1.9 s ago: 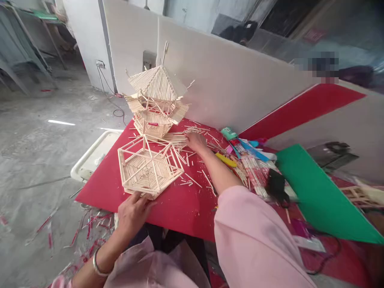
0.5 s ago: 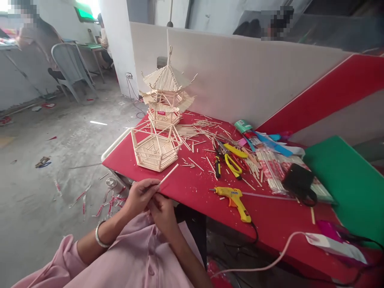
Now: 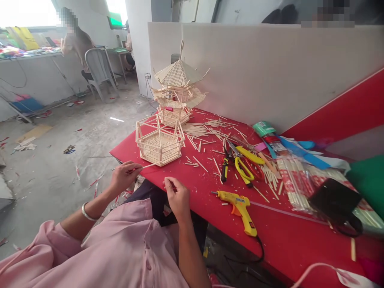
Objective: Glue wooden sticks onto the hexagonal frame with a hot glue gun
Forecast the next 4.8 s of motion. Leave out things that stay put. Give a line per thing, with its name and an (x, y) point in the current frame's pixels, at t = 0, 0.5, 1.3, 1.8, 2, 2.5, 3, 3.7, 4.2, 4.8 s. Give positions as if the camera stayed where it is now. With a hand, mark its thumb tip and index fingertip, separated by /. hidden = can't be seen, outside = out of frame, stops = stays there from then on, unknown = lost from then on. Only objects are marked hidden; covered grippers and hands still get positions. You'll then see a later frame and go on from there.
wooden stick: (146, 166) (145, 163) (148, 162) (150, 161) (151, 161) (152, 162) stops
left hand: (141, 168)/(142, 170) (141, 163)/(140, 164) (138, 159)/(139, 157) (140, 159)/(141, 156) (140, 159)/(142, 159) (142, 157)/(143, 155) (144, 158)/(146, 159) stops
right hand: (167, 179)/(163, 179) (164, 169)/(161, 166) (165, 169)/(161, 166) (163, 167)/(162, 164) (165, 167)/(163, 164) (164, 165)/(165, 163) (168, 163)/(167, 162) stops

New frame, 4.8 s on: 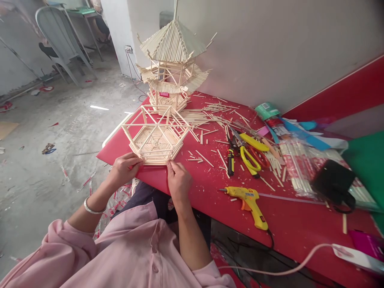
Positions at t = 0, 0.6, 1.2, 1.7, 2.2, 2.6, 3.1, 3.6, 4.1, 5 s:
wooden stick: (155, 164) (155, 164) (155, 164) (155, 163) (155, 163) (150, 163) (158, 173) (178, 175) (177, 170) (186, 177)
black and yellow cutting pliers: (231, 156) (231, 156) (231, 156) (231, 156) (231, 156) (231, 156) (231, 156) (231, 150) (210, 185) (185, 203)
yellow-handled scissors: (248, 157) (248, 157) (248, 157) (248, 157) (248, 157) (244, 152) (261, 150) (260, 154) (257, 161) (257, 161)
left hand: (140, 162)/(145, 163) (141, 161)/(146, 163) (141, 162)/(145, 163) (140, 161)/(145, 163) (142, 161)/(146, 163) (137, 165)/(141, 168) (145, 175)/(147, 177) (167, 180)/(166, 186) (167, 176)/(166, 180) (173, 179)/(169, 188)
right hand: (169, 162)/(168, 161) (169, 162)/(168, 161) (169, 162)/(168, 161) (168, 163)/(168, 161) (185, 170)/(185, 163) (238, 157)/(247, 149) (268, 156)/(266, 152) (226, 161)/(239, 152) (223, 189)/(191, 173) (184, 226)/(188, 187)

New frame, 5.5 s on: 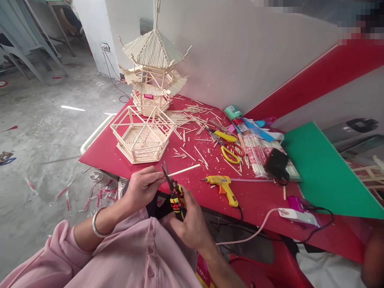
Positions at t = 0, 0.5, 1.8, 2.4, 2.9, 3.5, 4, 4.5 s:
wooden stick: (179, 172) (182, 179) hidden (175, 185) (150, 168) (150, 166) (154, 166) (144, 172)
black and yellow cutting pliers: (176, 196) (180, 202) (188, 199) (181, 217) (193, 197) (197, 147) stops
left hand: (165, 178)/(168, 181) (169, 184)/(162, 196) (172, 161)/(177, 162) (174, 176)/(176, 189) (150, 169)/(150, 172) (143, 169)/(145, 171) (147, 173)/(148, 175) (145, 181)/(142, 183)
right hand: (174, 216)/(175, 185) (177, 219)/(181, 186) (186, 221)/(178, 200) (191, 246)/(173, 219) (191, 208)/(194, 181) (171, 165)/(170, 168) (229, 194)/(235, 185) unknown

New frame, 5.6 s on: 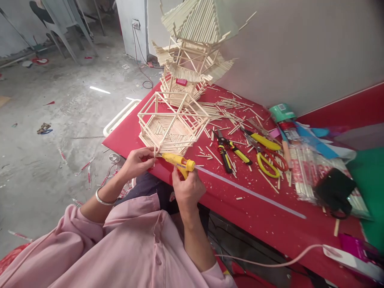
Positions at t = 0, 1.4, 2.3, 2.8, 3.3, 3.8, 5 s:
wooden stick: (155, 154) (157, 165) (157, 166) (157, 166) (159, 165) (161, 161) (165, 155)
yellow hot glue gun: (181, 164) (177, 165) (176, 165) (175, 164) (177, 164) (184, 167) (192, 168)
left hand: (158, 160)/(154, 163) (164, 168)/(159, 175) (161, 168)/(159, 176) (161, 168)/(159, 176) (161, 168)/(160, 176) (168, 164)/(166, 170) (170, 153)/(171, 156)
right hand: (177, 166)/(185, 170) (178, 168)/(180, 164) (178, 166)/(180, 164) (178, 167)/(180, 162) (178, 166)/(180, 164) (185, 169)/(188, 166) (197, 172)/(198, 167)

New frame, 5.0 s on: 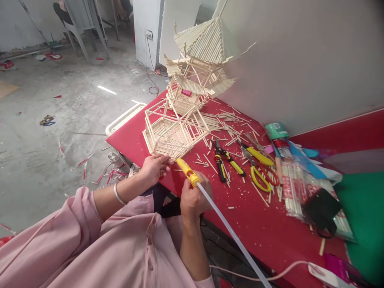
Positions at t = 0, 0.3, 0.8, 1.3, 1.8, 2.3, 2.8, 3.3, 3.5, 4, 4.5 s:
wooden stick: (164, 158) (165, 158) (164, 159) (165, 159) (162, 156) (164, 156) (168, 156) (168, 157) (166, 156) (166, 153) (166, 148)
yellow hot glue gun: (189, 173) (191, 174) (209, 183) (205, 181) (210, 184) (203, 181) stops
left hand: (169, 156)/(170, 159) (169, 156)/(170, 159) (169, 156)/(171, 159) (169, 156)/(171, 159) (170, 156)/(171, 158) (168, 155)/(171, 157) (171, 156)/(171, 159) (172, 155)/(172, 160) (168, 160)/(165, 163) (156, 145)/(157, 148) (158, 127)/(156, 137)
right hand: (194, 176)/(194, 172) (194, 177)/(195, 173) (194, 185)/(205, 188) (204, 190)/(216, 184) (186, 186)/(190, 177) (196, 162)/(190, 151) (188, 165)/(182, 156) (189, 166)/(184, 157) (193, 173)/(189, 163) (184, 155)/(184, 152) (189, 134)/(184, 137)

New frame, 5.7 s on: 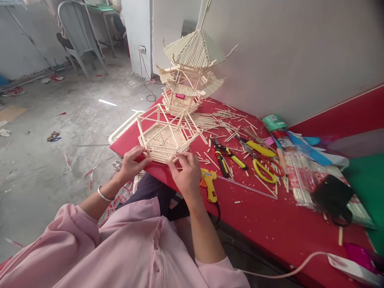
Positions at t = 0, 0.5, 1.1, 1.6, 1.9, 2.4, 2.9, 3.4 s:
cut piece of wooden stick: (182, 168) (182, 168) (182, 168) (182, 168) (182, 168) (182, 168) (182, 168) (196, 167)
yellow hot glue gun: (208, 182) (208, 182) (208, 182) (208, 182) (208, 182) (208, 182) (206, 176) (234, 187)
left hand: (152, 157)/(149, 156) (153, 155)/(148, 158) (153, 155)/(149, 157) (154, 155)/(148, 158) (154, 155)/(148, 158) (153, 155)/(148, 158) (153, 166)/(153, 167) (183, 171)/(187, 174)
right hand: (169, 159)/(174, 153) (169, 159)/(174, 155) (169, 159)/(174, 156) (169, 159)/(174, 156) (169, 158)/(174, 155) (168, 159)/(174, 155) (209, 189)/(212, 181) (232, 200)/(237, 196)

